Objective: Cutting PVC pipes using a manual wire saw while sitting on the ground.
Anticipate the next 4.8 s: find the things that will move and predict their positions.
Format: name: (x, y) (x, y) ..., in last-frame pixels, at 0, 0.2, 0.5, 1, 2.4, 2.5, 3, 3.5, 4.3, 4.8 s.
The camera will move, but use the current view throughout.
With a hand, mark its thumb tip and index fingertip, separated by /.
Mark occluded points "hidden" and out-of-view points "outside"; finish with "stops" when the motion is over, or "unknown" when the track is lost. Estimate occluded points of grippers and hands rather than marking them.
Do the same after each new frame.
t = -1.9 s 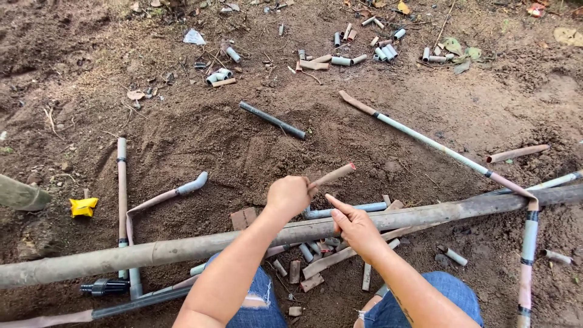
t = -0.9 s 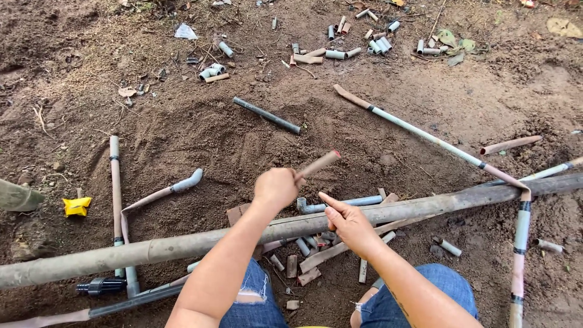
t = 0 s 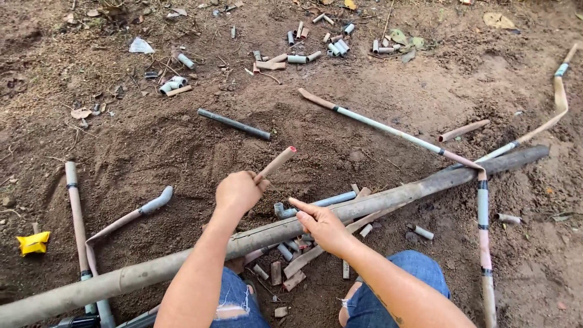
short tan PVC pipe with red interior: (274, 165) (282, 172) (282, 172) (290, 175) (261, 160) (260, 158) (255, 152) (247, 151) (253, 154) (251, 155)
left hand: (266, 185)/(259, 191) (268, 189)/(261, 194) (267, 187)/(260, 196) (272, 185)/(265, 194) (251, 177)/(243, 175) (249, 173)/(243, 173) (236, 164)/(238, 178) (225, 160)/(230, 176) (230, 165)/(234, 176) (230, 165)/(233, 177)

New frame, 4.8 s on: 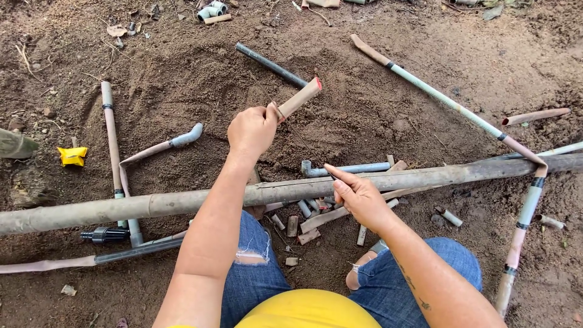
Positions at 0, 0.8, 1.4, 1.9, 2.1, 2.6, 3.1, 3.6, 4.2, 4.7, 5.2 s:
short tan PVC pipe with red interior: (297, 100) (298, 101) (302, 108) (302, 114) (306, 111) (305, 113) (300, 107) (305, 111) (306, 106) (319, 121) (310, 111)
left hand: (273, 108)/(273, 122) (273, 110)/(274, 122) (283, 120)/(280, 127) (276, 130)/(277, 125) (277, 132)/(280, 127) (290, 130)/(283, 136) (284, 125)/(281, 134) (288, 130)/(285, 137) (292, 126)/(287, 133) (300, 133)/(294, 140) (294, 129)/(289, 137)

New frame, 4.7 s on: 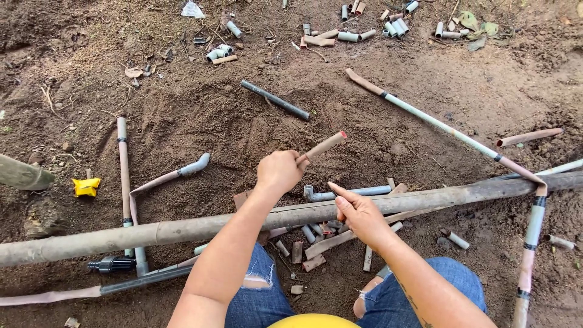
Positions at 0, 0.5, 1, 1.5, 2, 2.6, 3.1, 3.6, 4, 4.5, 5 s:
short tan PVC pipe with red interior: (320, 149) (311, 140) (315, 137) (327, 149) (319, 146) (333, 157) (334, 162) (333, 156) (333, 155) (317, 144) (337, 163)
left hand: (303, 161)/(297, 168) (296, 157)/(292, 164) (299, 156)/(294, 162) (305, 164)/(301, 170) (302, 161)/(297, 167) (313, 166)/(305, 173) (314, 170)/(304, 177) (311, 163)/(306, 172) (313, 165)/(305, 173) (302, 160)/(297, 168) (318, 171)/(308, 179)

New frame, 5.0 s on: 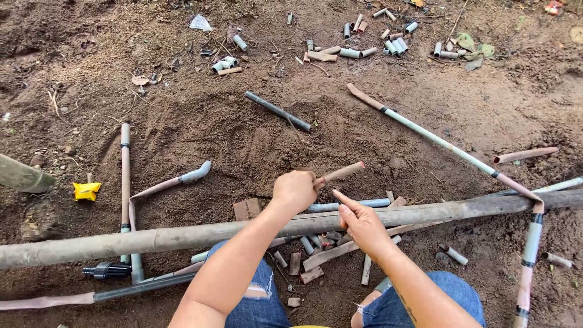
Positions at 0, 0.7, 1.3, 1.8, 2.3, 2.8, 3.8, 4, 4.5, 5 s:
short tan PVC pipe with red interior: (338, 174) (339, 173) (325, 160) (332, 166) (328, 163) (312, 152) (321, 157) (322, 158) (329, 166) (317, 154)
thin dark saw blade: (312, 159) (312, 158) (304, 160) (306, 158) (306, 160) (298, 163) (300, 161) (302, 160) (305, 160) (299, 163)
left hand: (319, 181)/(309, 190) (317, 184)/(311, 188) (310, 174)/(302, 184) (312, 178)/(306, 184) (309, 176)/(304, 181) (299, 171)/(296, 176) (304, 173)/(300, 179) (305, 176)/(300, 181) (309, 177)/(302, 184) (302, 173)/(297, 179)

